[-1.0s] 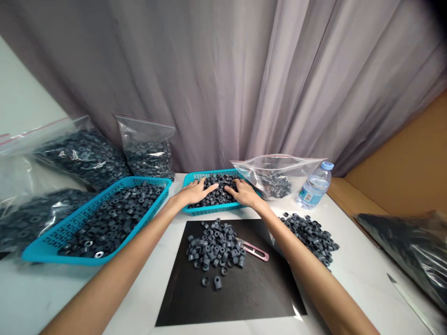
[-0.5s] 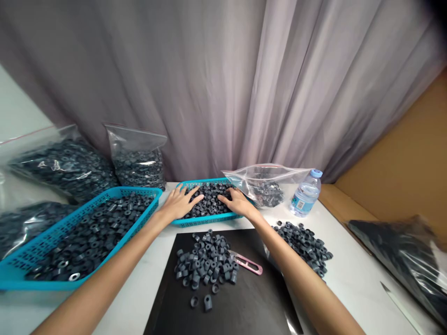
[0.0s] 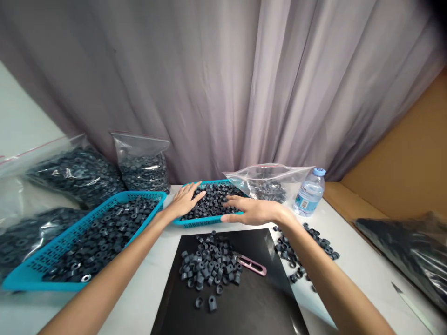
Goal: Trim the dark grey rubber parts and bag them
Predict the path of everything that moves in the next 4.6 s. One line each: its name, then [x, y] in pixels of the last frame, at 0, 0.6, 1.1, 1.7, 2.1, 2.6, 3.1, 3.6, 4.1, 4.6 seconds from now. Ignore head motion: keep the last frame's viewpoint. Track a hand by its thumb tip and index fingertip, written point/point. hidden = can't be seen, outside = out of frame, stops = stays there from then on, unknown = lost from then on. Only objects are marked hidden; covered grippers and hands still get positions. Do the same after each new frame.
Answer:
clear zip bag partly filled with rubber parts: [267, 186] [264, 171] [265, 166] [264, 162] [268, 166] stops
pink thread snips: [251, 265] [251, 265] [251, 265] [251, 265] [251, 265] [249, 266] [269, 277] [268, 271] [267, 265] [267, 259]
left hand: [203, 195]/[201, 185] [209, 204]/[199, 190] [204, 201]/[196, 191] [202, 201]/[197, 193] [202, 206]/[190, 197] [218, 316]/[210, 261] [216, 296]/[216, 259] [245, 281]/[246, 271] [234, 273]/[242, 268] [238, 282]/[245, 276]
right hand: [222, 217]/[223, 206] [264, 183]/[261, 180] [271, 170]/[269, 165] [262, 186]/[264, 179] [266, 200]/[269, 196] [264, 275]/[251, 264] [282, 291]/[285, 299] [257, 278]/[248, 274] [259, 280]/[245, 270] [257, 290]/[246, 281]

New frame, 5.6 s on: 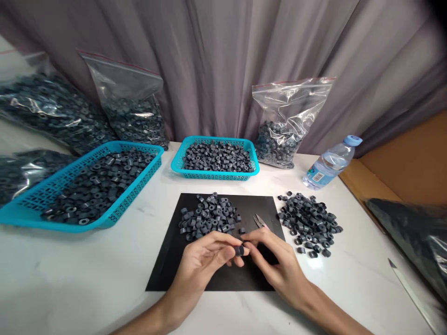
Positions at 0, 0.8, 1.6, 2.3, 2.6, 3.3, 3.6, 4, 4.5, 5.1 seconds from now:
dark grey rubber cap: hidden [250, 238] [253, 242] [251, 244] [249, 241] [250, 239] [259, 220] [258, 223] [257, 223] [253, 236]
left hand: [236, 246]/[239, 247] [235, 238]/[245, 241] [240, 240]/[249, 243] [243, 244]/[244, 241] [240, 244]/[242, 240] [243, 252]/[246, 240] [237, 232]/[244, 221] [236, 231]/[243, 228] [233, 228]/[240, 229] [239, 244]/[242, 245]
right hand: [251, 246]/[244, 240] [252, 245]/[249, 232] [254, 248]/[252, 242] [253, 252]/[245, 241] [253, 249]/[246, 240] [254, 243]/[251, 237] [262, 226]/[260, 219] [259, 229]/[257, 223] [259, 228]/[257, 223] [259, 241]/[254, 232]

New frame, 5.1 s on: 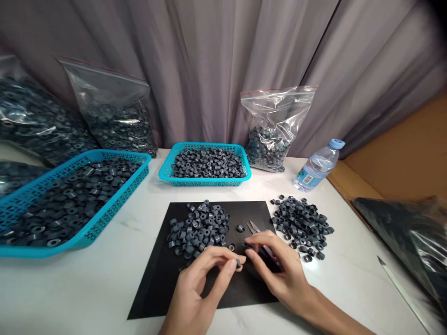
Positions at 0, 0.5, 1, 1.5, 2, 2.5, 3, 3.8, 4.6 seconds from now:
clear zip bag partly filled with rubber parts: [274, 130] [274, 130] [274, 130] [274, 130] [274, 130] [263, 134] [268, 138] [273, 136] [273, 136]
dark grey rubber cap: [249, 247] [247, 252] [252, 245] [239, 248] hidden hidden hidden hidden hidden
dark grey rubber cap: [237, 264] [232, 250] [234, 249] hidden hidden hidden hidden hidden hidden
left hand: [234, 256]/[238, 257] [220, 246]/[232, 243] [228, 256]/[235, 243] [223, 268]/[229, 235] [212, 255]/[216, 231] [198, 261]/[185, 280] [190, 267]/[170, 271] [195, 258]/[192, 264] [232, 273]/[233, 266]
right hand: [254, 251]/[249, 242] [249, 260]/[246, 252] [253, 250]/[252, 244] [239, 253]/[232, 245] [262, 164]/[260, 171] [270, 83]/[272, 77] [270, 104]/[272, 100] [235, 240]/[230, 237] [238, 265]/[235, 260]

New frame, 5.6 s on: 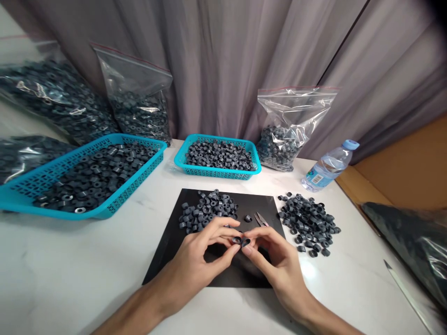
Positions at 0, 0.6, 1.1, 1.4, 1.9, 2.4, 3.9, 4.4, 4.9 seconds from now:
left hand: [236, 248]/[239, 227] [236, 245]/[232, 224] [235, 249]/[233, 228] [241, 252]/[239, 236] [249, 256]/[245, 243] [229, 227]/[249, 238] [227, 233]/[223, 244] [230, 228]/[240, 250] [228, 227]/[237, 245]
right hand: [247, 248]/[245, 239] [247, 249]/[250, 244] [247, 248]/[247, 241] [247, 251]/[248, 242] [252, 250]/[251, 246] [237, 259]/[233, 239] [244, 241]/[241, 251] [241, 257]/[230, 256] [252, 250]/[246, 242]

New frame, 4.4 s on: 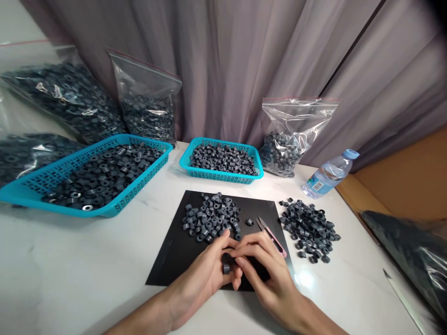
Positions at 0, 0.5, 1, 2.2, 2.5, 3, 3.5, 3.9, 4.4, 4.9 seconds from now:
handful of dark grey rubber caps: [228, 263] [226, 253] [223, 249] [233, 259] [231, 256] [224, 251] [228, 253] [232, 252] [225, 250] [228, 257]
left hand: [234, 230]/[243, 252] [232, 229]/[241, 247] [228, 223]/[236, 243] [241, 244]/[245, 256] [238, 239]/[245, 253] [235, 230]/[233, 251] [236, 234]/[240, 249] [239, 235]/[244, 244] [235, 232]/[239, 243] [235, 240]/[238, 257]
right hand: [244, 259]/[233, 258] [255, 253]/[249, 244] [250, 259]/[243, 263] [256, 243]/[252, 247] [246, 244]/[240, 240] [247, 235]/[246, 239] [244, 241]/[241, 245] [249, 238]/[241, 235] [242, 243]/[237, 243] [251, 246]/[247, 236]

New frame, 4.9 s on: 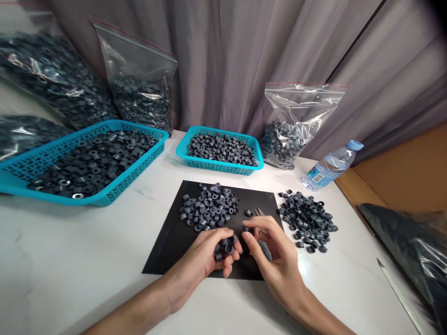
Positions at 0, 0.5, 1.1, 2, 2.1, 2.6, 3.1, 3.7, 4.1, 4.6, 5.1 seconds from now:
handful of dark grey rubber caps: [225, 248] [226, 252] [227, 253] [229, 247] [230, 246] [228, 248] [228, 255] [227, 247] [228, 248] [224, 244] [218, 240]
left hand: [232, 230]/[235, 248] [232, 230]/[237, 238] [238, 229]/[241, 243] [233, 230]/[244, 245] [233, 230]/[244, 244] [235, 232]/[247, 238] [236, 236]/[247, 240] [227, 228]/[240, 239] [230, 229]/[243, 240] [229, 227]/[240, 236] [224, 223]/[234, 229]
right hand: [249, 236]/[245, 227] [242, 246]/[236, 242] [245, 241]/[236, 244] [262, 241]/[253, 223] [261, 241]/[253, 224] [244, 246]/[241, 247] [241, 250]/[235, 253] [260, 226]/[248, 224] [253, 241]/[232, 220] [254, 246]/[243, 240] [245, 263]/[225, 251]

